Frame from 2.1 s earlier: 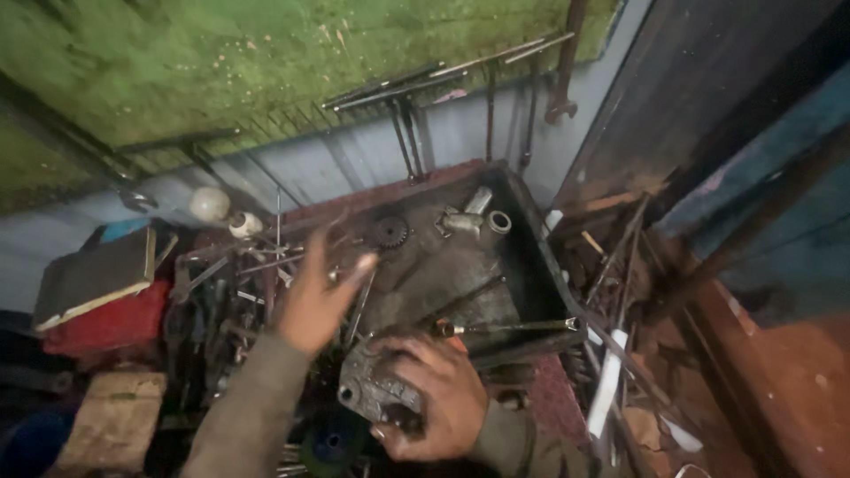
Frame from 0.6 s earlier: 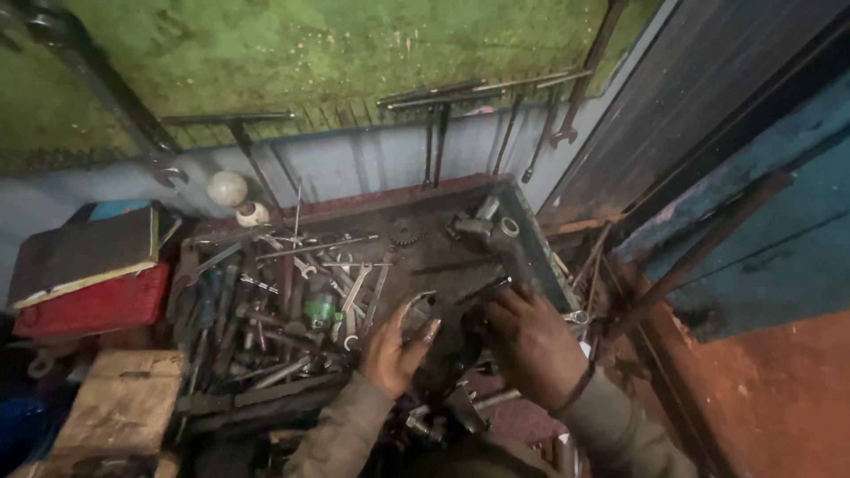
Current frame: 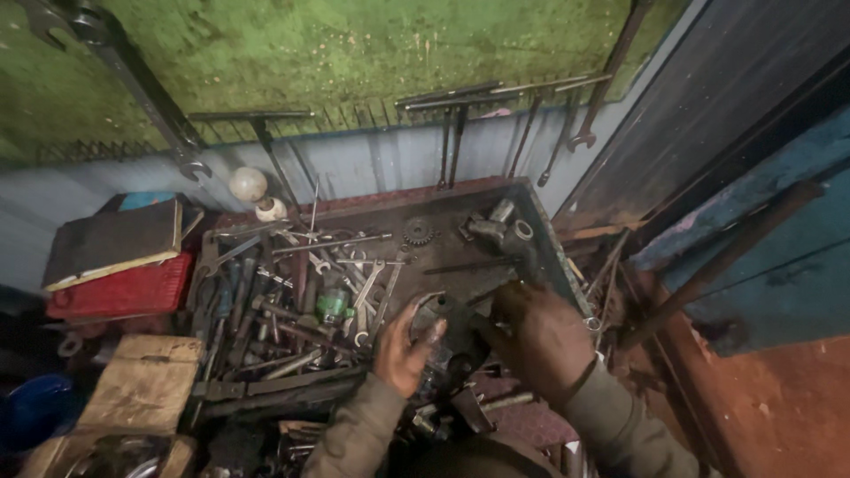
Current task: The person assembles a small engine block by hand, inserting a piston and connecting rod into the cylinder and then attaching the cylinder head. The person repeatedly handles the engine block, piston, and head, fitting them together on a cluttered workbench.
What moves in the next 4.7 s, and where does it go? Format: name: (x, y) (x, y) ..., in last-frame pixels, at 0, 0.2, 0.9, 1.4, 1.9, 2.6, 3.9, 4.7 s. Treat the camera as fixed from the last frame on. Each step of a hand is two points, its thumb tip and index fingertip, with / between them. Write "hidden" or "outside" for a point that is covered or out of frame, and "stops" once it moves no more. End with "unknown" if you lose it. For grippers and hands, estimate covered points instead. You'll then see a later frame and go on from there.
grey metal end cover (head): (449, 329) (451, 323) (443, 329) (442, 331) (435, 329) (434, 328) (436, 316) (440, 314)
left hand: (439, 325)/(436, 295) (432, 318)/(435, 295) (399, 315)/(421, 300) (398, 320)/(407, 307) (378, 319)/(400, 302) (380, 315)/(394, 295) (386, 295)/(416, 286) (391, 297)/(414, 284)
right hand: (483, 326)/(499, 314) (485, 329)/(491, 314) (482, 325)/(495, 317) (498, 337)/(500, 320) (498, 329)/(504, 311) (501, 331)/(500, 293) (489, 326)/(486, 306) (494, 322)/(488, 315)

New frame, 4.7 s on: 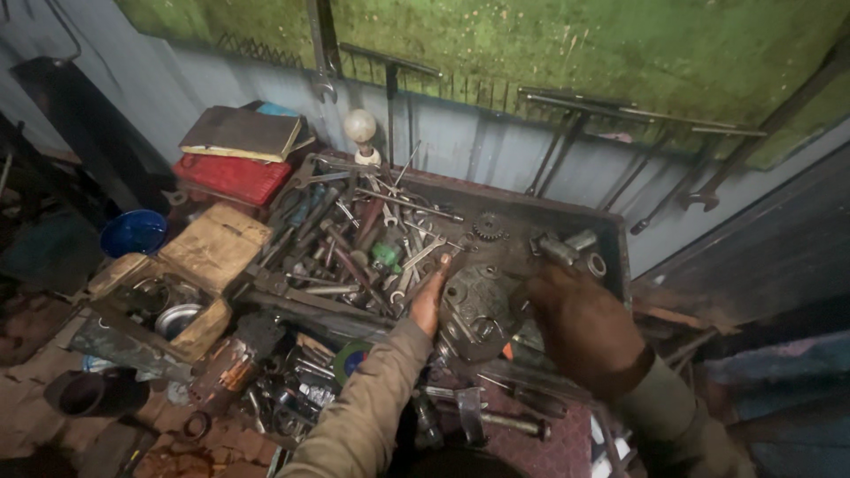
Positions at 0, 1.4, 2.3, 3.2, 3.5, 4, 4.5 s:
grey metal end cover (head): (479, 297) (478, 305) (482, 306) (488, 312) (491, 315) (491, 304) (483, 299)
grey metal cylinder housing block: (471, 333) (470, 342) (472, 342) (465, 345) (466, 349) (467, 339) (464, 336)
long steel bolt: (519, 309) (552, 282) hidden (531, 300) (531, 300) hidden hidden
long steel bolt: hidden hidden (519, 315) (480, 317) (466, 323) (473, 314) (487, 314)
left hand: (441, 261)/(467, 261) (442, 262)/(464, 266) (447, 266)/(463, 266) (459, 291)/(466, 272) (463, 282)/(476, 288) (458, 280)/(478, 297) (450, 273)/(472, 280)
right hand: (530, 311)/(527, 303) (560, 282)/(548, 268) (603, 299)/(607, 293) (468, 332)/(485, 327) (465, 335)/(463, 319) (485, 340)/(482, 316) (499, 333)/(502, 310)

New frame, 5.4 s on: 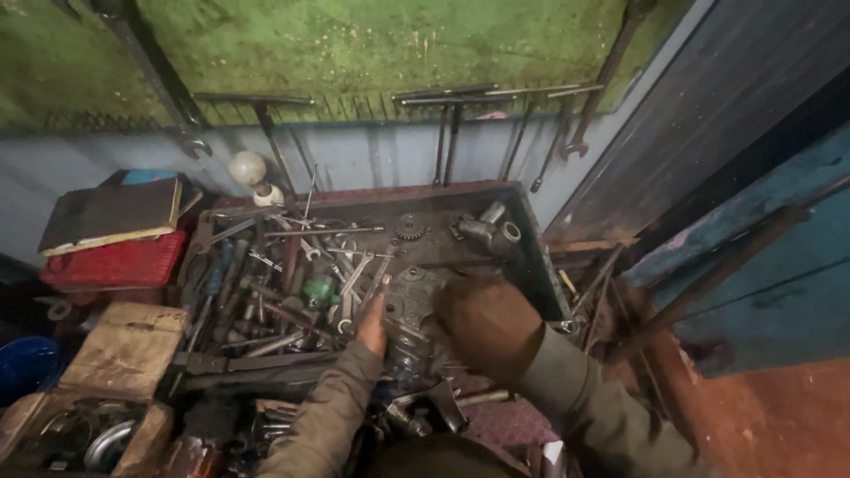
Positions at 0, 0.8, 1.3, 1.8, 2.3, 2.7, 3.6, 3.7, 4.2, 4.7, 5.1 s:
long steel bolt: (436, 323) (429, 322) (430, 313) (428, 317) (427, 317) (428, 317) (431, 309) (432, 306) (468, 248) hidden hidden
right hand: (438, 329)/(450, 317) (432, 322)/(444, 312) (440, 320)/(432, 310) (433, 321)/(442, 310) (429, 323)/(426, 305) (430, 330)/(429, 302) (431, 312)/(434, 303) (432, 303)/(433, 304) (503, 202)/(498, 195) (534, 261)/(536, 260) (474, 276)/(483, 250)

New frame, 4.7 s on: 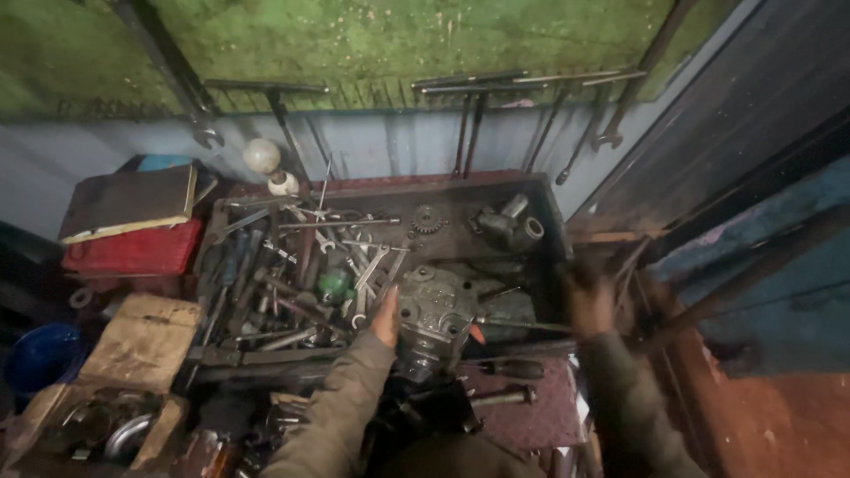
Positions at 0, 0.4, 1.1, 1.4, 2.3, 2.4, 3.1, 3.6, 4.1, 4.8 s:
grey metal end cover (head): (436, 303) (436, 299) (495, 250) (500, 288) hidden hidden hidden hidden hidden hidden
grey metal cylinder housing block: (428, 341) (428, 338) (436, 311) (437, 309) (430, 303) (432, 301) (480, 291) (455, 289) (443, 293) (443, 299)
dark engine base with round flange: (421, 369) (422, 367) (421, 364) (422, 364) (428, 359) (429, 357) (434, 336) (431, 338) (433, 346) (430, 354)
left hand: (394, 283)/(419, 279) (397, 280)/(421, 277) (396, 278)/(418, 270) (399, 275)/(424, 273) (394, 278)/(416, 267) (398, 279)/(418, 268) (418, 289)/(429, 281) (418, 292)/(431, 283) (418, 294)/(425, 283) (414, 283)/(421, 286)
right hand: (558, 266)/(560, 263) (495, 282)/(505, 254) (477, 275)/(501, 235) (496, 301)/(524, 270) (428, 339)/(429, 262) (433, 334)/(432, 256) (480, 297)/(471, 247) (466, 311)/(456, 250) (452, 319)/(450, 255) (452, 334)/(453, 266)

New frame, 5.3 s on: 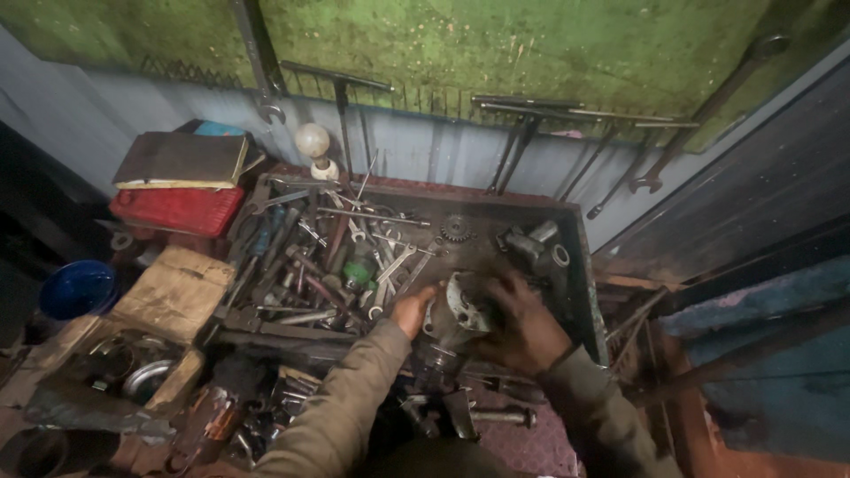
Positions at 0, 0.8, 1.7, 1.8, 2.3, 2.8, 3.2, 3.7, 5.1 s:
grey metal cylinder housing block: (464, 312) (462, 304) (472, 285) (473, 287) (462, 283) (442, 308) (450, 308) (455, 312) (524, 331)
dark engine base with round flange: (440, 362) (436, 357) (442, 338) (443, 340) (436, 343) (435, 358) (438, 358) (442, 344) (463, 357)
left hand: (432, 295)/(439, 287) (436, 286)/(450, 284) (431, 287)/(444, 290) (431, 288)/(443, 291) (431, 291)/(444, 289) (425, 286)/(439, 284) (431, 293)/(438, 287) (424, 286)/(432, 285) (452, 318)/(448, 314)
right hand: (473, 351)/(476, 284) (461, 337)/(486, 279) (448, 306)/(483, 248) (454, 313)/(476, 253) (443, 315)/(480, 263) (456, 337)/(444, 276) (450, 337)/(449, 279) (462, 325)/(454, 272) (551, 321)/(531, 309)

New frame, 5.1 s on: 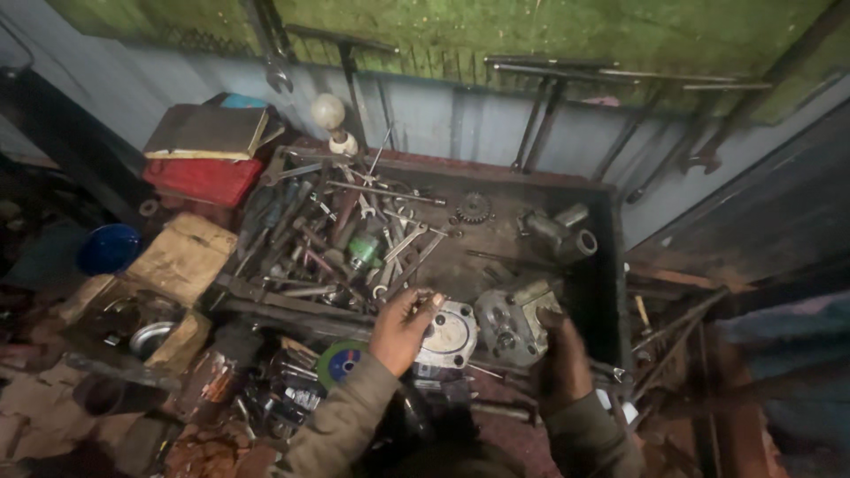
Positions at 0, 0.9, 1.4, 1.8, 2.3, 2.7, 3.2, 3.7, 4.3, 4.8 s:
grey metal cylinder housing block: (518, 323) (510, 330) (535, 351) (532, 359) (528, 359) (533, 361) (513, 363) (457, 312) (443, 279) (450, 278)
dark engine base with round flange: (444, 345) (448, 341) (447, 338) (442, 374) (438, 391) (433, 395) (420, 394) (408, 365) stops
left hand: (439, 303)/(438, 299) (485, 371)/(439, 302) (453, 377)/(450, 300) (438, 404)/(452, 339) (420, 417)/(456, 360) (412, 391)/(453, 369) (387, 379)/(437, 348) (417, 279)/(439, 282) (404, 253)/(424, 237) (383, 279)/(392, 279)
right hand: (547, 312)/(529, 299) (541, 312)/(515, 305) (554, 361)/(554, 335) (575, 353)/(551, 343) (569, 354)/(547, 343) (578, 359)/(566, 347) (566, 354)/(544, 339) (461, 319)/(485, 298) (436, 290)/(473, 252) (439, 306)/(470, 259)

